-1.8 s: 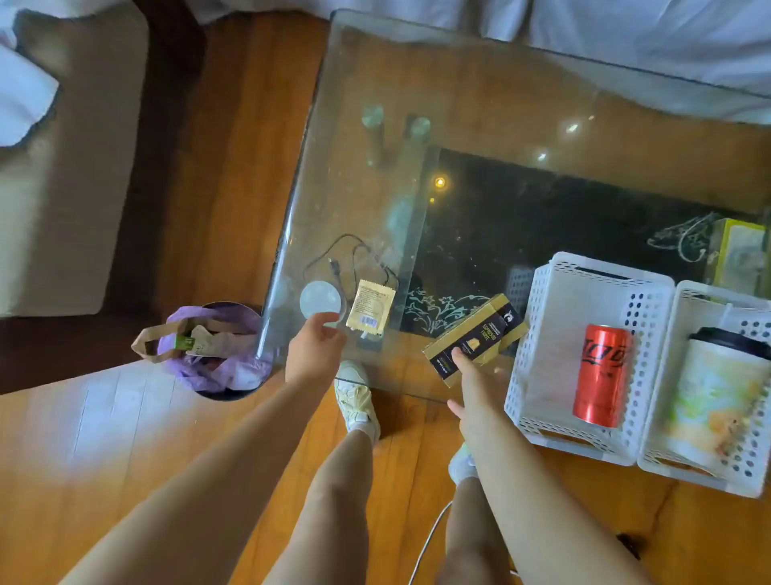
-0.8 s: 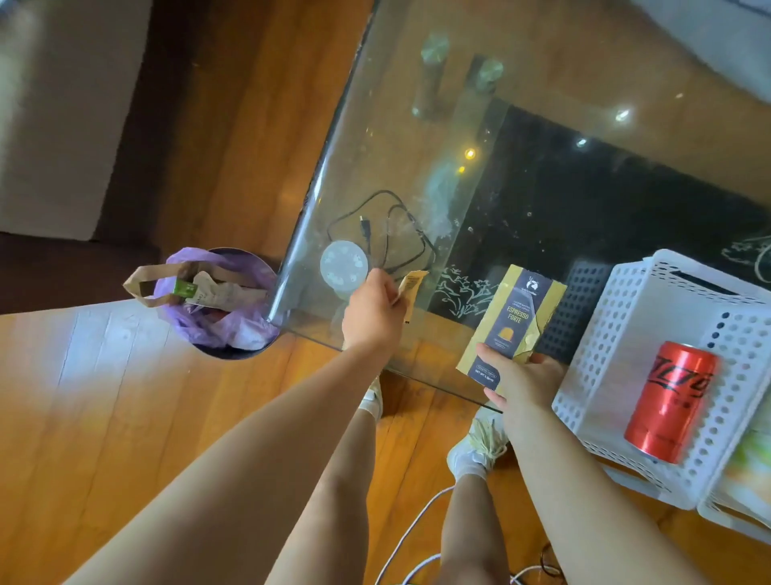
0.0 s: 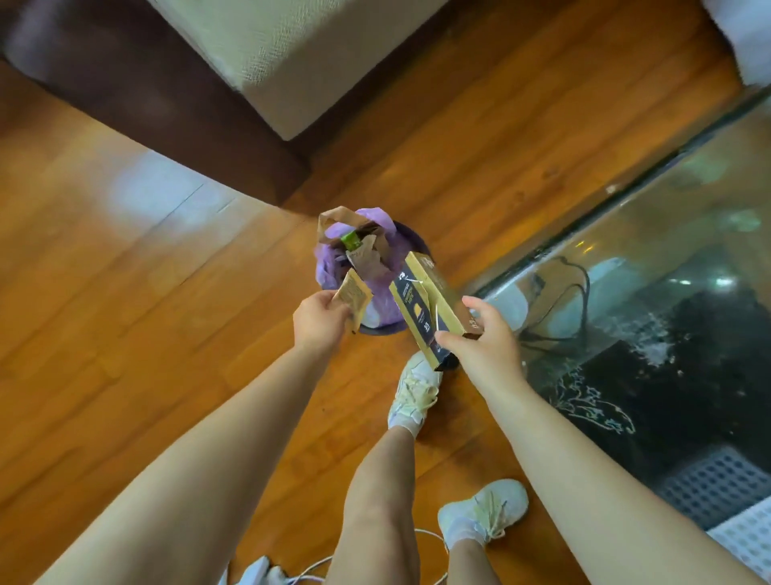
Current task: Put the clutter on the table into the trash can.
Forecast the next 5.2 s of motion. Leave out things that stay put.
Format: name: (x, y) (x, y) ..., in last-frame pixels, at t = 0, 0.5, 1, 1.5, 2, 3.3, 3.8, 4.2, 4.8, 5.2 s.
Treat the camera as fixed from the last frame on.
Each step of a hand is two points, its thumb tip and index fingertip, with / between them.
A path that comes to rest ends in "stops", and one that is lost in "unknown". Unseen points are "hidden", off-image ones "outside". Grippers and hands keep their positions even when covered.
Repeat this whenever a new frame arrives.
black and gold coffee box: (431, 309) (395, 291) stops
red cola can: outside outside outside outside outside outside (290, 340) (328, 302) (329, 284) (332, 278)
paper cup with black lid: outside outside outside outside outside outside (445, 319) (385, 246) (377, 240) (380, 238)
left hand: (344, 310)/(352, 300) (354, 310)/(341, 286) (629, 489)/(673, 489) outside outside outside/(568, 460) (315, 352)/(250, 285) (349, 307)/(313, 287) (351, 286)/(323, 276) (352, 287)/(324, 272)
right hand: (437, 328)/(460, 292) (441, 311)/(462, 278) outside outside outside outside (407, 341)/(492, 232) (373, 267)/(414, 217) (366, 253)/(414, 211) (368, 254)/(410, 211)

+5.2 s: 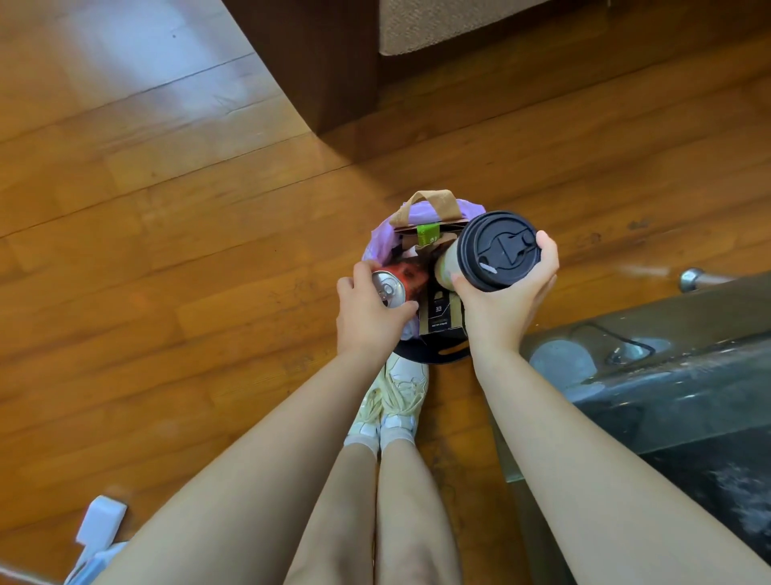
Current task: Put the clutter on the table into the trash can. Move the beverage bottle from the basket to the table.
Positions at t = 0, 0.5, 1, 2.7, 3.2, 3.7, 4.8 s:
red cola can: (400, 283) (401, 289) (397, 308) stops
paper cup with black lid: (484, 256) (453, 294) (446, 307) stops
left hand: (414, 300)/(380, 263) (410, 330)/(368, 261) (264, 539)/(280, 482) outside unknown
right hand: (456, 268)/(538, 234) (440, 352)/(495, 301) (523, 534)/(513, 471) unknown

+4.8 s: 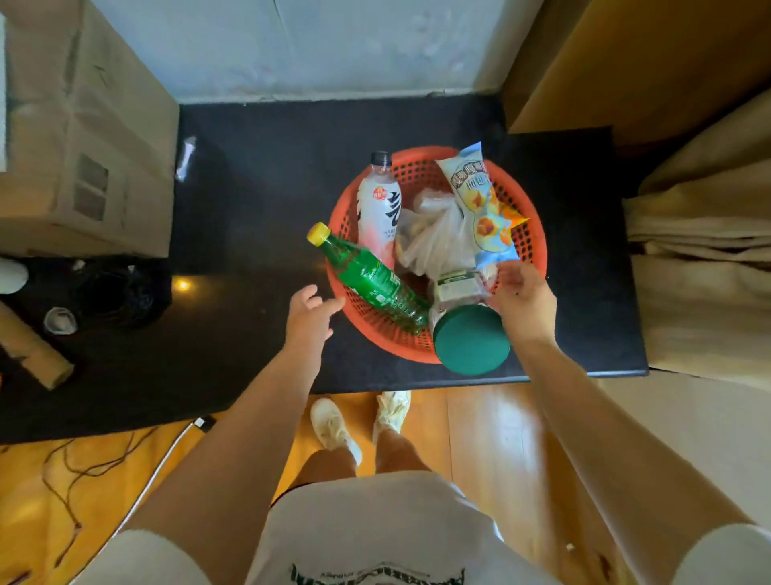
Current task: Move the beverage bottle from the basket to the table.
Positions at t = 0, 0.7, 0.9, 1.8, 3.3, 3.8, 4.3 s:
green soda bottle with yellow cap: (371, 280) (373, 279) (378, 278) (184, 356) outside hidden hidden
white and pink bottle with black cap: (378, 213) (380, 212) (381, 215) (404, 461) outside hidden hidden
left hand: (340, 298)/(317, 287) (372, 276)/(335, 257) (396, 284)/(362, 258) (115, 284)/(214, 278) unknown
right hand: (500, 285)/(495, 263) (359, 233)/(401, 214) (363, 244)/(394, 219) (407, 446)/(401, 406) outside unknown

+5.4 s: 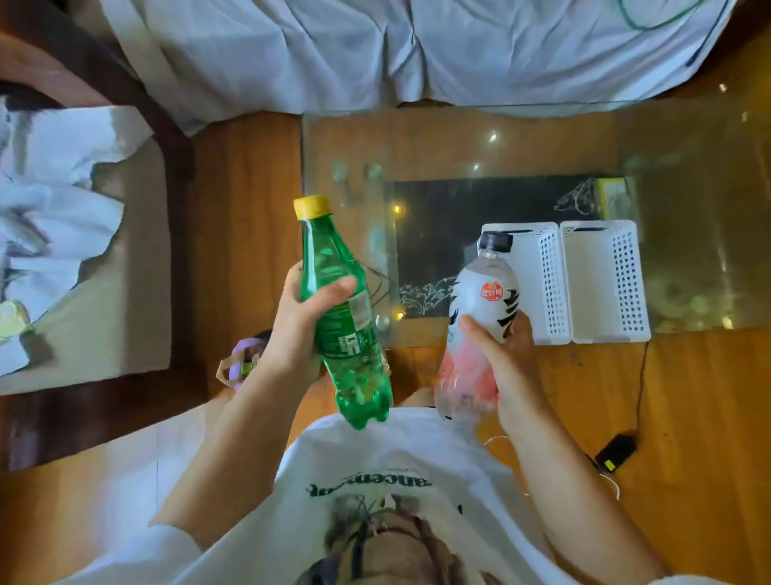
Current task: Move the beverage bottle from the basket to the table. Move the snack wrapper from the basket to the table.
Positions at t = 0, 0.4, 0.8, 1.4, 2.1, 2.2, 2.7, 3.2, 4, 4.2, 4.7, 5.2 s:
green soda bottle with yellow cap: (341, 317) (381, 234) (392, 218) (388, 231) (393, 227) (393, 227) (393, 227) hidden hidden hidden hidden hidden
white and pink bottle with black cap: (478, 328) (465, 245) (455, 221) (444, 222) (442, 229) (442, 229) hidden hidden hidden hidden hidden hidden
left hand: (356, 289)/(345, 267) (410, 239)/(389, 209) (417, 221)/(399, 196) (411, 239)/(388, 204) (343, 324)/(342, 323) (334, 359)/(334, 357) outside outside outside unknown
right hand: (454, 321)/(482, 300) (441, 254)/(475, 235) (435, 231)/(464, 212) (425, 238)/(449, 208) (431, 291)/(429, 286) (416, 306)/(414, 302) (278, 493)/(282, 487) outside outside outside outside outside

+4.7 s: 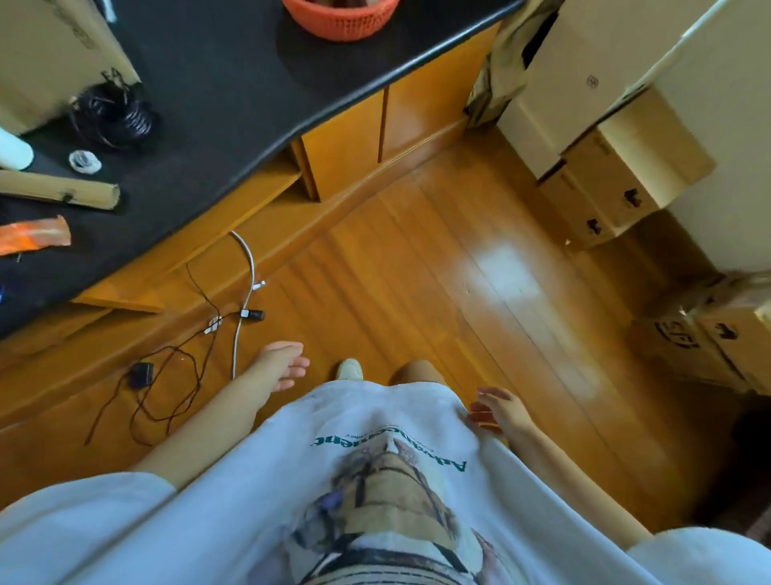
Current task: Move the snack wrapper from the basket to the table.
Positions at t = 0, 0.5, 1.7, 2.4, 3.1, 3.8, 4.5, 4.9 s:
light blue snack packet: hidden outside outside outside outside outside (581, 500) outside
left hand: (301, 344)/(305, 344) (356, 220)/(358, 226) outside outside outside outside (585, 506)/(586, 501) outside
right hand: (478, 399)/(474, 392) (522, 261)/(519, 258) (434, 1)/outside outside outside (546, 11)/(557, 41) outside outside

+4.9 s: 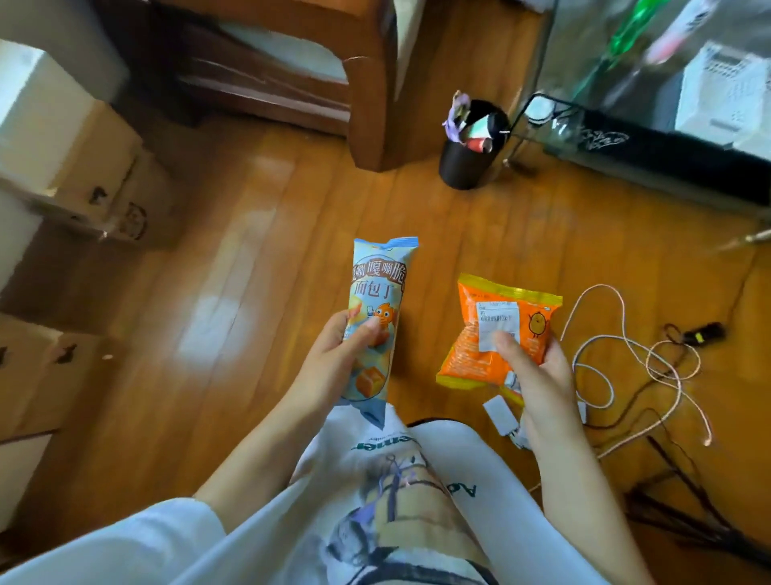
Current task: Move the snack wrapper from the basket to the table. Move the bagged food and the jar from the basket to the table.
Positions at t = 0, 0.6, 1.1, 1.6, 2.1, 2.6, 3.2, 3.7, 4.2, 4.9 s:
light blue snack packet: (373, 328) (537, 79) (708, 22) outside outside (647, 67) (641, 68) (651, 56) (651, 56) hidden
orange snack packet: (499, 337) (625, 127) outside outside outside (679, 80) (668, 87) (702, 41) hidden hidden
left hand: (380, 314)/(379, 309) (530, 89)/(525, 97) (691, 37)/(680, 47) outside (700, 8)/(695, 10) (641, 83)/(621, 86) (636, 84)/(612, 85) (635, 64)/(622, 72) (638, 133)/(650, 124) (571, 293)/(579, 287)
right hand: (497, 334)/(508, 308) (618, 137)/(623, 137) outside outside (761, 5)/(769, 7) (672, 82)/(677, 89) (666, 87)/(678, 92) (714, 50)/(703, 57) (659, 46)/(665, 42) (530, 145)/(526, 150)

